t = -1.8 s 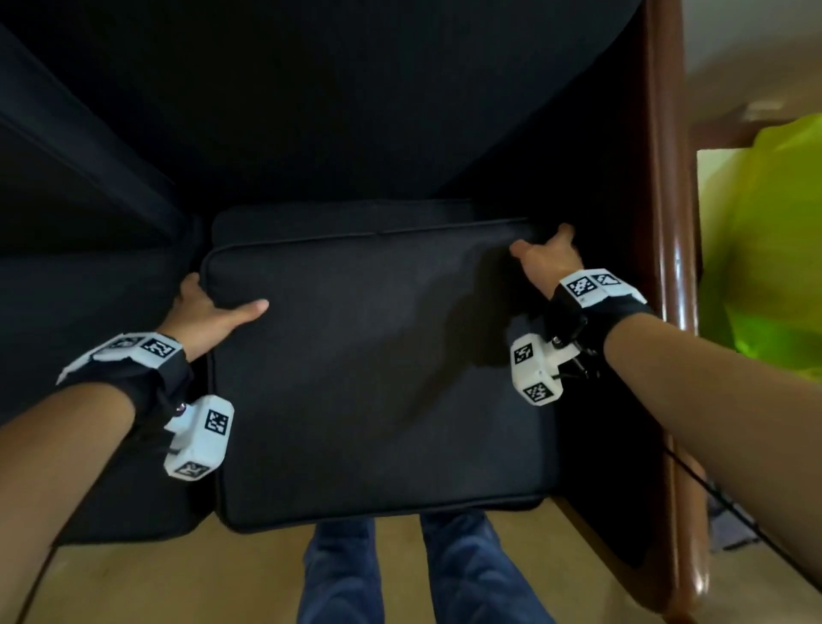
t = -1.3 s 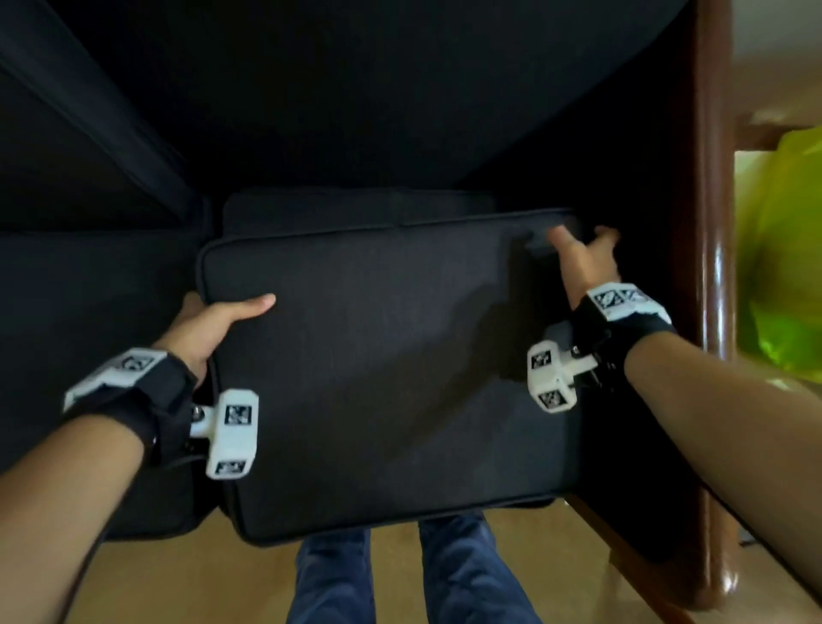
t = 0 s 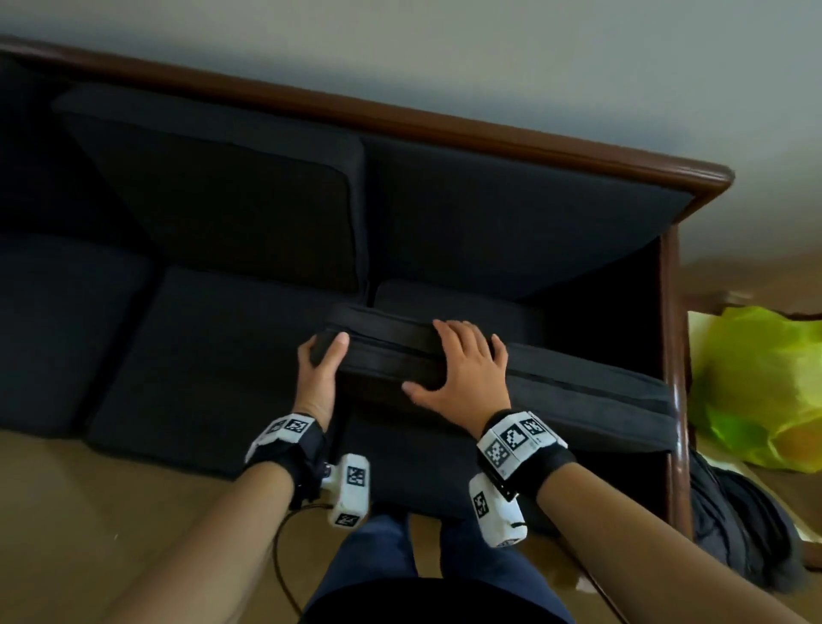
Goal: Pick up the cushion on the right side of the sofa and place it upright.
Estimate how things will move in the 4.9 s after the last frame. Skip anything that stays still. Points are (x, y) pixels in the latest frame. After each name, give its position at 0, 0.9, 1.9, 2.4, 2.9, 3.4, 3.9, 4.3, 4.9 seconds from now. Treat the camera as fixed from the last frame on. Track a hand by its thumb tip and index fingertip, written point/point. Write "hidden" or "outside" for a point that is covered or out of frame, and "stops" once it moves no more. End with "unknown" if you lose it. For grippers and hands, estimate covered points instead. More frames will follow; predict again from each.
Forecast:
dark gray sofa back cushion: (495, 392) (451, 411) (579, 422) (566, 409) (588, 409) (504, 388) (491, 394) (489, 399) (479, 423)
left hand: (346, 336)/(330, 334) (344, 426)/(328, 312) (539, 439)/(551, 322) (458, 464)/(397, 331) (466, 447)/(424, 341) (515, 418)/(527, 313) (444, 356)/(431, 334) (347, 306)/(341, 312) (352, 348)/(329, 358)
right hand: (405, 382)/(437, 317) (469, 416)/(482, 332) (662, 363)/(697, 320) (521, 426)/(547, 306) (544, 436)/(545, 330) (580, 437)/(593, 327) (649, 387)/(638, 407) (667, 365)/(638, 401) (636, 420)/(623, 434)

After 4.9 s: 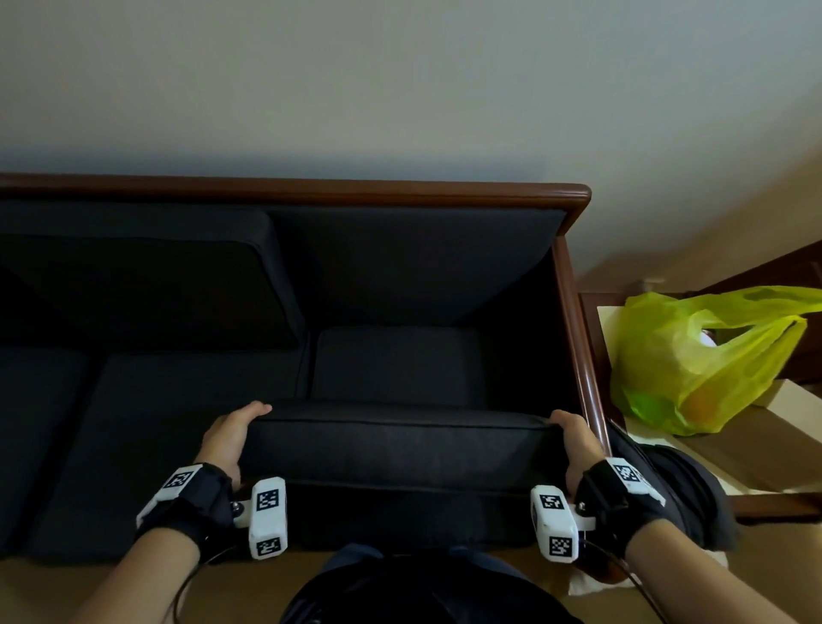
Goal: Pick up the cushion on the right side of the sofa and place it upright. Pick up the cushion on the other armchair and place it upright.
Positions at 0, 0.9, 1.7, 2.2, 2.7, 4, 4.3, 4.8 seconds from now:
dark gray sofa back cushion: (405, 450) (439, 288) (445, 266) (442, 268) (434, 277) hidden hidden hidden
left hand: (274, 405)/(260, 417) (341, 274)/(303, 262) (355, 265)/(319, 240) (346, 273)/(318, 233) unknown
right hand: (543, 418)/(546, 432) (545, 283)/(574, 279) (549, 262)/(573, 254) (544, 253)/(578, 250) unknown

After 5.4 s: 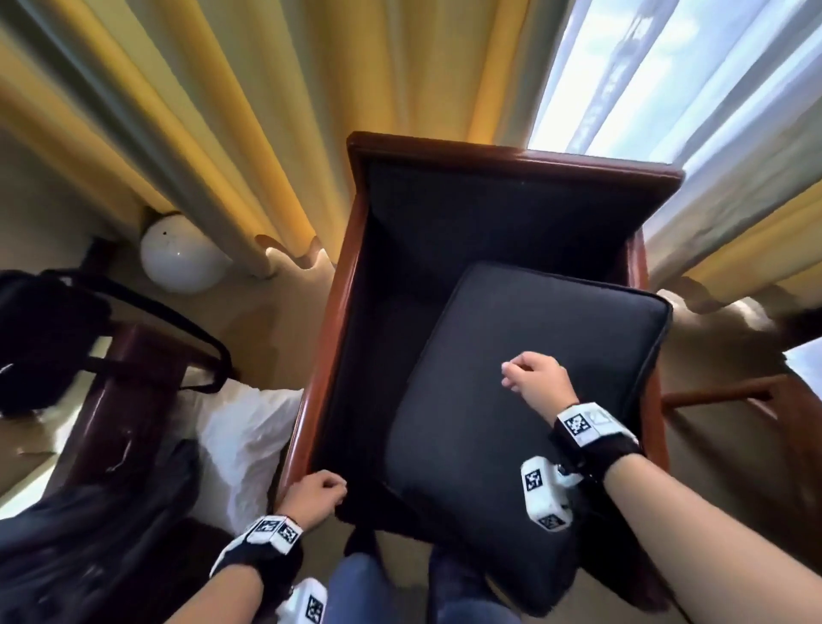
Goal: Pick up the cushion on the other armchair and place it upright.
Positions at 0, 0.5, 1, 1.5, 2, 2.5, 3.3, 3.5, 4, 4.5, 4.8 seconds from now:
black zippered armchair cushion: (520, 418) (519, 402) (522, 388) (505, 338) (519, 267) (502, 325) (493, 371) (495, 380) (508, 408) (522, 317) (455, 310)
left hand: (341, 495)/(347, 494) (410, 439)/(361, 461) (401, 438)/(363, 452) (320, 288)/(311, 322) (334, 192)/(293, 205) (365, 289)/(333, 280) (353, 340)/(318, 322) (360, 349)/(322, 322) (366, 424)/(365, 332) (475, 332)/(466, 228) (520, 355)/(535, 258)
right hand: (503, 370)/(504, 383) (505, 277)/(523, 264) (504, 279)/(539, 263) (688, 183)/(686, 212) (751, 308)/(713, 307) (668, 352)/(683, 361) (432, 376)/(432, 314) (438, 365)/(433, 325) (496, 410)/(481, 368) (569, 361)/(622, 279) (556, 382)/(636, 275)

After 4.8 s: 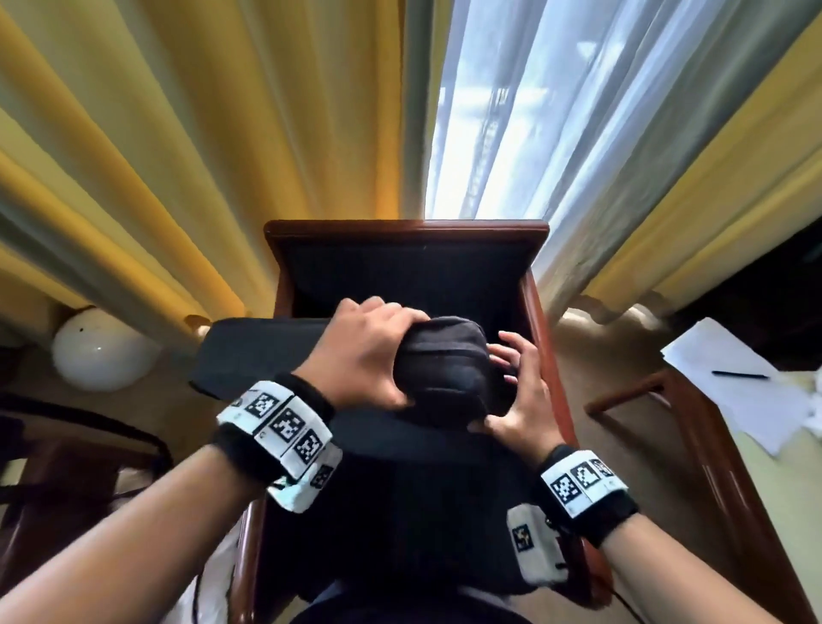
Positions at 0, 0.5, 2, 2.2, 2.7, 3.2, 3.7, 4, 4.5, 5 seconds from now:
black zippered armchair cushion: (366, 380) (439, 370) (501, 366) (477, 379) (458, 410) (485, 337) (419, 394) (422, 401) (416, 430) (419, 403)
left hand: (420, 411)/(422, 327) (406, 402)/(389, 314) (491, 389)/(470, 298) (467, 418)/(441, 306) (401, 449)/(373, 379) (453, 372)/(431, 303) (413, 393)/(398, 361) (291, 377)/(294, 372) (293, 404)/(256, 426) (282, 384)/(278, 390)
right hand: (458, 425)/(496, 331) (534, 400)/(541, 308) (518, 398)/(523, 305) (486, 403)/(477, 297) (487, 428)/(489, 349) (616, 370)/(630, 278) (528, 393)/(551, 375) (561, 357)/(568, 379) (542, 426)/(552, 441) (564, 379)/(580, 381)

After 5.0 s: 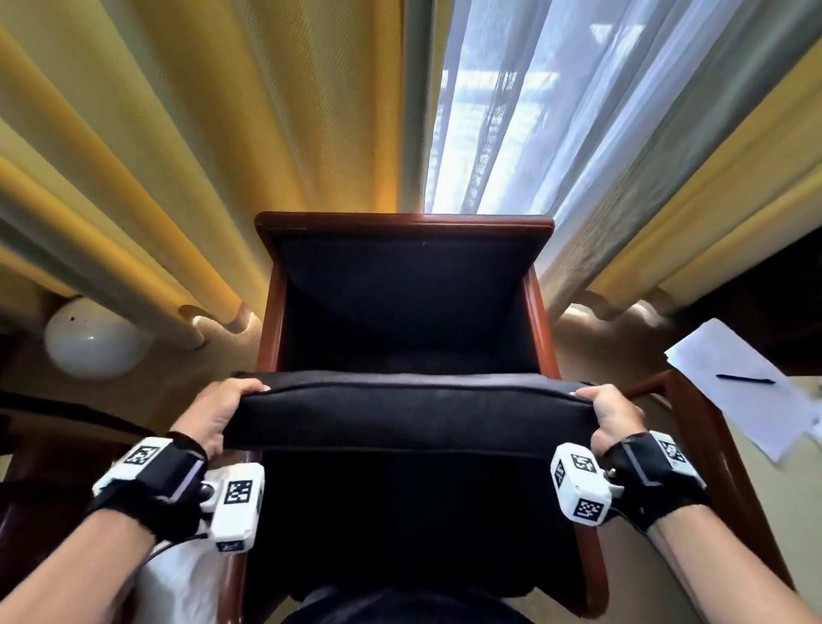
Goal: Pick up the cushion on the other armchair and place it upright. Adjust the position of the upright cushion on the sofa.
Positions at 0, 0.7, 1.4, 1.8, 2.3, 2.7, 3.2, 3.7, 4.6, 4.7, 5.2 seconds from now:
black zippered armchair cushion: (414, 414) (409, 355) (408, 274) (410, 273) (407, 289) (409, 277) (406, 287) (407, 300) hidden hidden hidden
left hand: (270, 388)/(267, 395) (316, 348)/(268, 347) (322, 257)/(266, 255) (322, 257)/(268, 256) (310, 296)/(271, 312) (325, 268)/(317, 283) (336, 302)/(324, 306) unknown
right hand: (567, 389)/(583, 390) (519, 346)/(538, 345) (506, 251)/(539, 258) (497, 247)/(537, 266) (506, 286)/(508, 309) (506, 269)/(508, 286) (506, 292)/(500, 313) unknown

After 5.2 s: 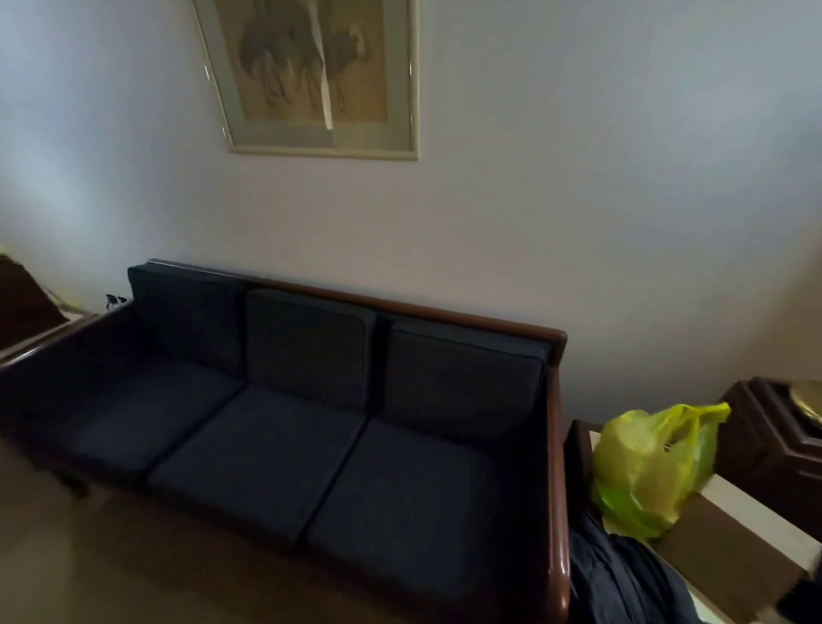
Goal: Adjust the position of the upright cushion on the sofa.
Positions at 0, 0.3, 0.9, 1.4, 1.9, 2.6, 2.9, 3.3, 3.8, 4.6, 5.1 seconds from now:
dark gray sofa back cushion: (462, 382) (462, 382) (462, 382) (467, 378) (464, 386) (465, 390) (468, 393) (470, 397) (466, 391) stops

